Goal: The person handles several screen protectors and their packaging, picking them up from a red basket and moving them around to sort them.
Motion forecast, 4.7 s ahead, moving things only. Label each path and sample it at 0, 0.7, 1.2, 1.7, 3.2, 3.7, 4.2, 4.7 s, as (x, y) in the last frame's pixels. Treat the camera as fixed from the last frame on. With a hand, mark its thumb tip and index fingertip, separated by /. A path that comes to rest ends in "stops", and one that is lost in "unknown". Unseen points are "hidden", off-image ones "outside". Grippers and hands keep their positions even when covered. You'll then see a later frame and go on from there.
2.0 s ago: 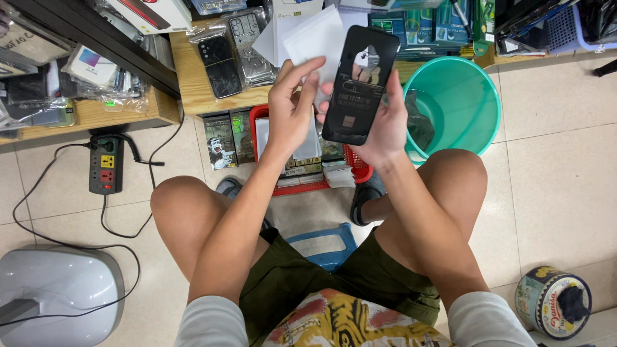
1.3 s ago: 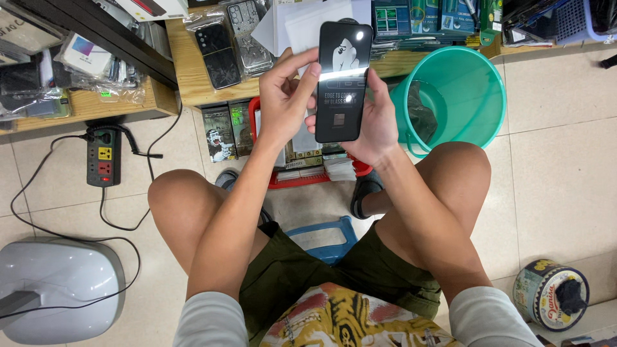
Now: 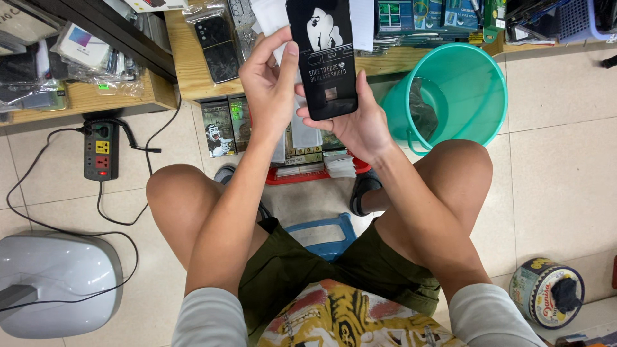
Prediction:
black glass screen protector with gorilla print: (324, 58) (328, 59) (298, 81) (298, 85) (318, 61) (319, 62) (321, 63) (340, 65)
white paper sleeve: (278, 24) (279, 22) (293, 18) (287, 22) (283, 33) (283, 41) (285, 40) (313, 56)
left hand: (293, 45)/(295, 31) (297, 49)/(297, 33) (286, 43)/(279, 76) (294, 43)/(289, 56) (309, 51)/(306, 33) (309, 52)/(308, 35) (310, 53)/(309, 34) (335, 69)/(321, 50)
right hand: (360, 74)/(307, 76) (358, 74)/(310, 73) (331, 88)/(299, 97) (327, 94)/(297, 101) (341, 85)/(350, 59) (340, 87)/(350, 62) (340, 87)/(351, 65) (323, 99)/(358, 52)

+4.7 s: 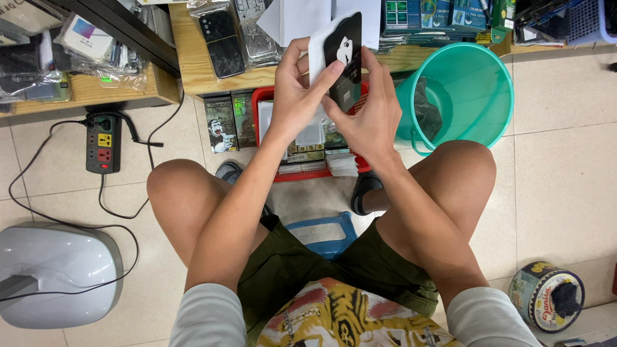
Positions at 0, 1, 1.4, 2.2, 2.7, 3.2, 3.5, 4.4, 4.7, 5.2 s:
black glass screen protector with gorilla print: (345, 63) (440, 43) (431, 42) (419, 47) (418, 49) (407, 57) (387, 60) (353, 78) (346, 76) (361, 71)
white paper sleeve: (318, 53) (347, 85) (347, 89) (348, 114) (344, 117) (341, 130) (337, 120) (324, 115) (322, 115) (334, 78)
left hand: (340, 67)/(327, 46) (351, 89)/(335, 101) (353, 93)/(333, 103) (361, 106)/(334, 118) (361, 108)/(329, 117) (364, 113)/(332, 121) (358, 100)/(339, 111) (347, 90)/(342, 89) (349, 95)/(340, 90) (346, 105)/(338, 45)
right hand: (327, 96)/(363, 49) (438, 44)/(450, 34) (423, 45)/(433, 40) (410, 51)/(424, 45) (404, 54)/(419, 52) (398, 56)/(415, 55) (402, 53)/(390, 62) (375, 67)/(366, 69) (354, 85)/(359, 78) (370, 65)/(368, 63)

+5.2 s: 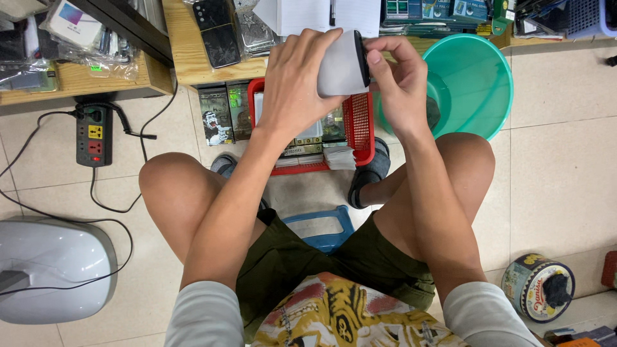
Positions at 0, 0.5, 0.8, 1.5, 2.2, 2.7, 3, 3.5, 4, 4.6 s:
black glass screen protector with gorilla print: (361, 60) (352, 62) (354, 69) (351, 87) (364, 63) (389, 51) (382, 54) hidden hidden hidden
white paper sleeve: (333, 67) (324, 68) (326, 67) (307, 64) (308, 66) (320, 61) (321, 63) stops
left hand: (345, 95)/(337, 32) (326, 90)/(329, 44) (322, 85)/(335, 44) (319, 67)/(347, 59) (316, 89)/(333, 39) (322, 86)/(324, 32) (322, 92)/(325, 34) (322, 91)/(327, 34) (340, 93)/(327, 28) (344, 78)/(329, 40)
right hand: (371, 53)/(368, 51) (351, 76)/(364, 68) (346, 81)/(341, 66) (334, 91)/(338, 101) (349, 71)/(349, 71) (382, 56)/(374, 29) (384, 56)/(370, 50) (376, 58)/(366, 57) (364, 60)/(367, 53) (362, 57)/(360, 45)

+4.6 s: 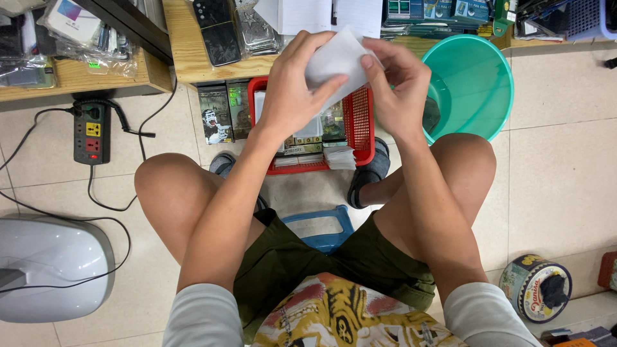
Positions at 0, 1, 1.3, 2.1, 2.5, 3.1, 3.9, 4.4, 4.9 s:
white paper sleeve: (335, 66) (300, 111) (302, 116) stops
black glass screen protector with gorilla print: hidden hidden hidden hidden hidden hidden (345, 44) (383, 54) (417, 50)
white paper sleeve: hidden hidden hidden (261, 132) (263, 126) (286, 59) (331, 63) (338, 73) (347, 83)
left hand: (347, 77)/(332, 39) (258, 30)/(266, 21) (243, 36)/(256, 24) (260, 35)/(275, 31) (272, 35)/(286, 32) (301, 31)/(281, 21) (358, 80)/(325, 22) (343, 97)/(339, 32) (370, 119)/(356, 49)
right hand: (365, 57)/(363, 44) (318, 113)/(320, 113) (320, 114)/(324, 109) (286, 138)/(288, 143) (289, 139)/(296, 144) (310, 106)/(324, 111) (378, 61)/(373, 58) (417, 42)/(412, 56) (418, 92)/(408, 17)

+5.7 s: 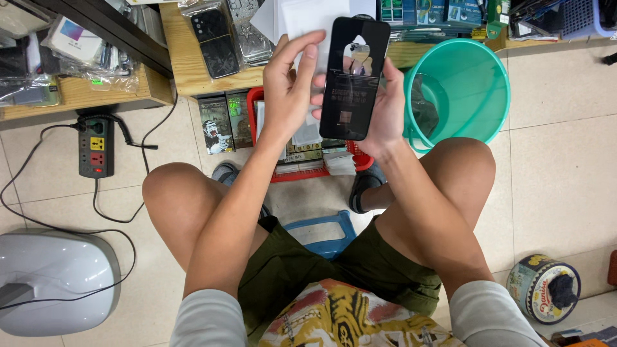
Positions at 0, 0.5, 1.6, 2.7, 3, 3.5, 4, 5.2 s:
black glass screen protector with gorilla print: (354, 79) (335, 77) (323, 69) (302, 85) (302, 83) (335, 44) (324, 52) (338, 62)
white paper sleeve: (308, 24) (298, 23) (277, 22) (289, 21) (288, 19) (306, 53) (278, 27) (307, 74)
left hand: (313, 49)/(325, 37) (306, 47)/(312, 36) (292, 40)/(302, 31) (257, 42)/(266, 81) (299, 42)/(293, 49) (295, 50)/(283, 21) (302, 47)/(299, 21) (317, 67)/(309, 48)
right hand: (385, 59)/(335, 64) (366, 63)/(314, 67) (352, 71)/(303, 75) (329, 83)/(289, 93) (331, 83)/(295, 93) (343, 74)/(350, 52) (346, 70)/(352, 42) (319, 98)/(360, 48)

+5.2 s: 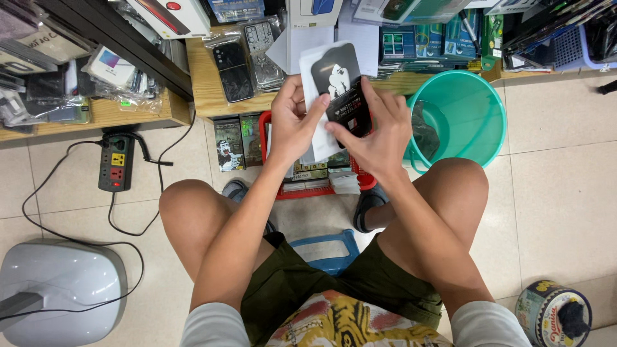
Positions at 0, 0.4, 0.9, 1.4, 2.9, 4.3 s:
black glass screen protector with gorilla print: (343, 92) (398, 84) (438, 67) (431, 64) (387, 80) (366, 87)
white paper sleeve: (316, 101) (329, 112) (338, 125) (333, 129) (332, 139) (330, 144)
left hand: (325, 95)/(319, 80) (328, 96)/(324, 106) (341, 114)/(339, 121) (330, 113)/(336, 106) (346, 112)/(332, 127) (350, 118)/(333, 132)
right hand: (326, 122)/(363, 80) (385, 87)/(403, 73) (432, 73)/(436, 70) (426, 62)/(495, 37) (397, 83)/(385, 71) (373, 90)/(379, 82)

